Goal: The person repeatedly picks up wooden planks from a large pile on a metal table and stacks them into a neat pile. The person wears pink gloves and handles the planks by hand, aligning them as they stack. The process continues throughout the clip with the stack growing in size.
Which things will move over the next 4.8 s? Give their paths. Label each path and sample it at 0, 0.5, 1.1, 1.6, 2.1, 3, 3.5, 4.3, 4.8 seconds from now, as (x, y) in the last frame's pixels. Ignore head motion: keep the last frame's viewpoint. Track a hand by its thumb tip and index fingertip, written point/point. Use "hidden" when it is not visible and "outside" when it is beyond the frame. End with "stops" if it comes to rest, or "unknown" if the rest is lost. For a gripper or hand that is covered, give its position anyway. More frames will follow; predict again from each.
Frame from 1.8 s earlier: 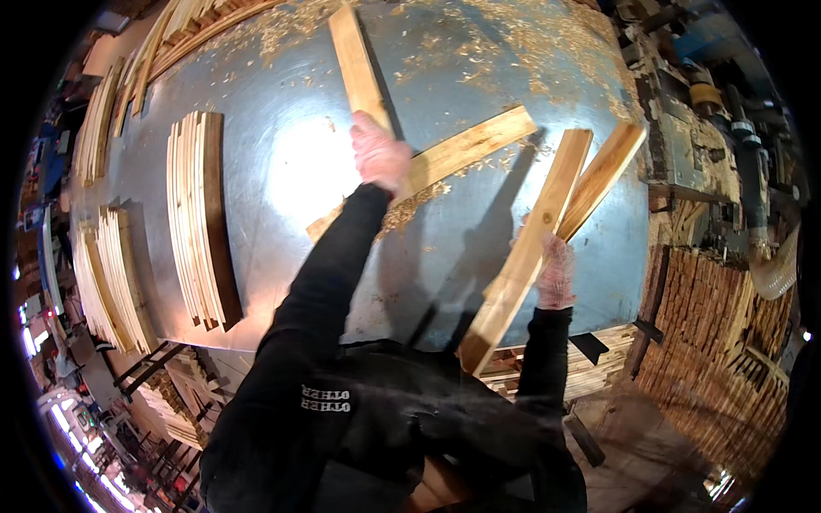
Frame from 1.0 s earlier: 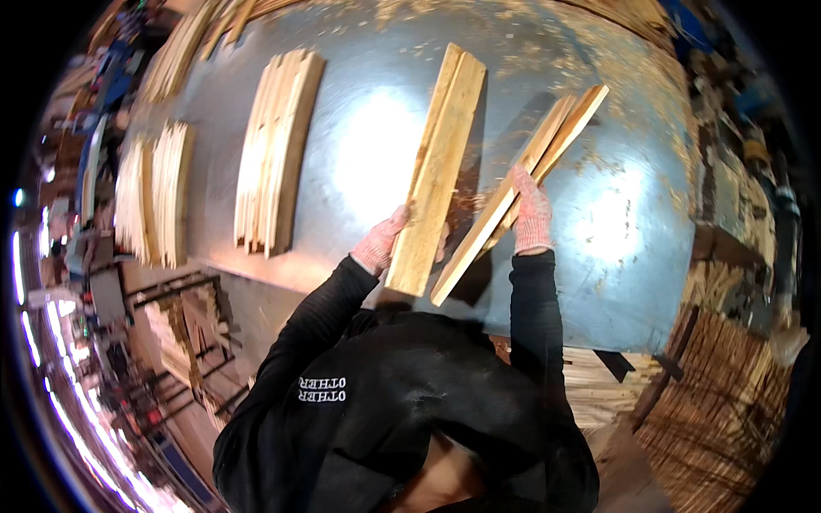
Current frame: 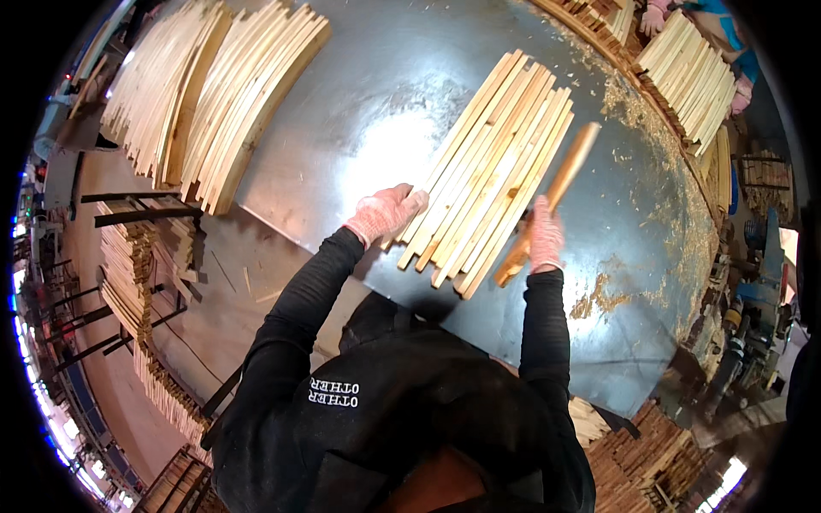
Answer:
dark orange-brown wooden plank: (549, 203) (377, 117) (320, 118) (218, 66) (184, 76) (177, 91) stops
stack of about a dozen pale planks: (481, 173) (478, 157) (478, 157) (478, 157) (478, 157) (484, 166) (483, 170) (474, 62) (339, 144)
left hand: (422, 192)/(406, 183) (353, 146)/(359, 127) (192, 127)/(168, 125) (188, 134)/(169, 123) (194, 128)/(170, 118) (214, 106)/(204, 90) (472, 139)/(451, 105) outside (313, 115)/(303, 119)
right hand: (541, 196)/(535, 203) (465, 174)/(464, 155) (328, 169)/(366, 135) (248, 96)/(260, 82) (198, 123)/(211, 109) (521, 182)/(543, 181) (541, 173)/(547, 167) (538, 26)/(543, 21) (354, 152)/(401, 132)

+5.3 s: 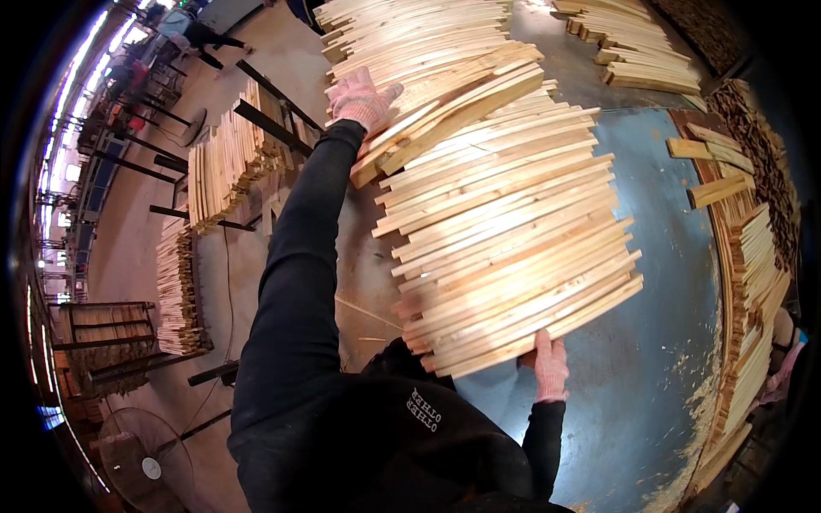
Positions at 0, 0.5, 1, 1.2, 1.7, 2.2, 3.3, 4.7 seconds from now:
dark orange-brown wooden plank: (464, 118) (449, 126) (459, 131) (451, 128) (507, 147) (485, 98) (358, 105) (439, 449)
small bundle of reddish-streaked planks: (443, 109) (446, 121) (448, 118) (452, 116) (257, 108) (260, 127) (252, 157) hidden
left hand: (405, 92)/(366, 70) (427, 119)/(406, 107) (433, 139)/(422, 102) (439, 139)/(425, 104) (238, 142)/(231, 128) (259, 131)/(245, 138) (242, 174)/(240, 176) (429, 358)/(426, 407)
right hand: (550, 331)/(568, 325) (434, 137)/(465, 145) (455, 141)/(459, 150) (452, 138)/(457, 150) (517, 159)/(519, 164) (472, 117)/(499, 127) (346, 133)/(377, 126) (498, 430)/(554, 433)

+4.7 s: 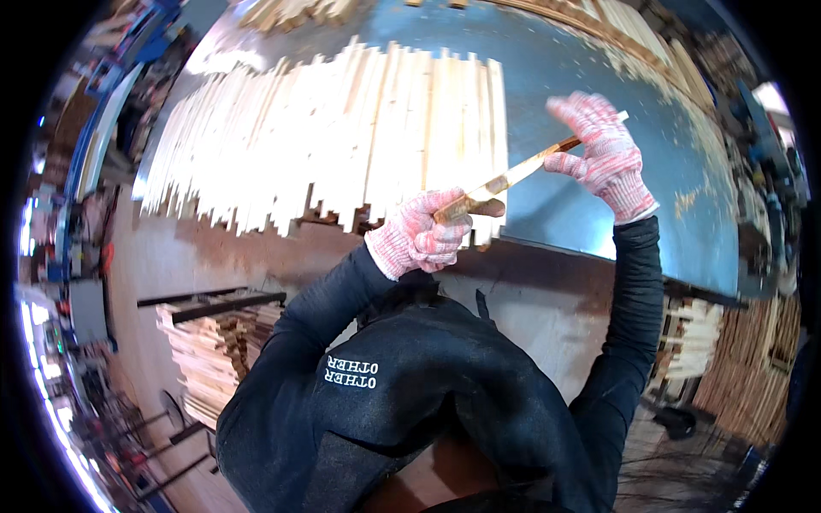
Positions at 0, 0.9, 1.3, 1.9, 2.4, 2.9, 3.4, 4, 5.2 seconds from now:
dark orange-brown wooden plank: (526, 168) (659, 263) (682, 385) (665, 384) hidden hidden hidden hidden hidden
left hand: (452, 181)/(499, 213) (622, 193)/(615, 190) (646, 272)/(662, 244) (667, 272)/(689, 250) (686, 285)/(690, 261) (579, 226)/(556, 217) (507, 220)/(465, 212) (435, 204)/(401, 189) (554, 218)/(530, 181)
right hand: (543, 161)/(557, 115) (649, 311)/(645, 309) (672, 388)/(667, 391) (662, 380)/(660, 382) (686, 370)/(687, 369) (670, 231)/(663, 218) (512, 155)/(508, 145) (433, 159)/(435, 140) (590, 262)/(596, 246)

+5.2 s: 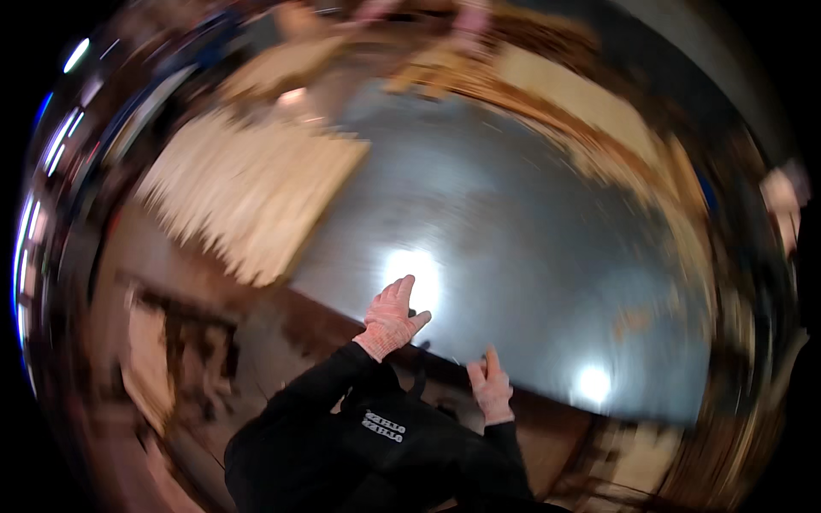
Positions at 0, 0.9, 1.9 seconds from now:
wide stack of thin uneven planks: (638, 459) (638, 459) (634, 435)
left hand: (424, 322)/(407, 284) (635, 427)/(636, 415) (639, 383)/(630, 391)
right hand: (470, 367)/(487, 350) (596, 500)/(594, 503) (615, 484)/(608, 478)

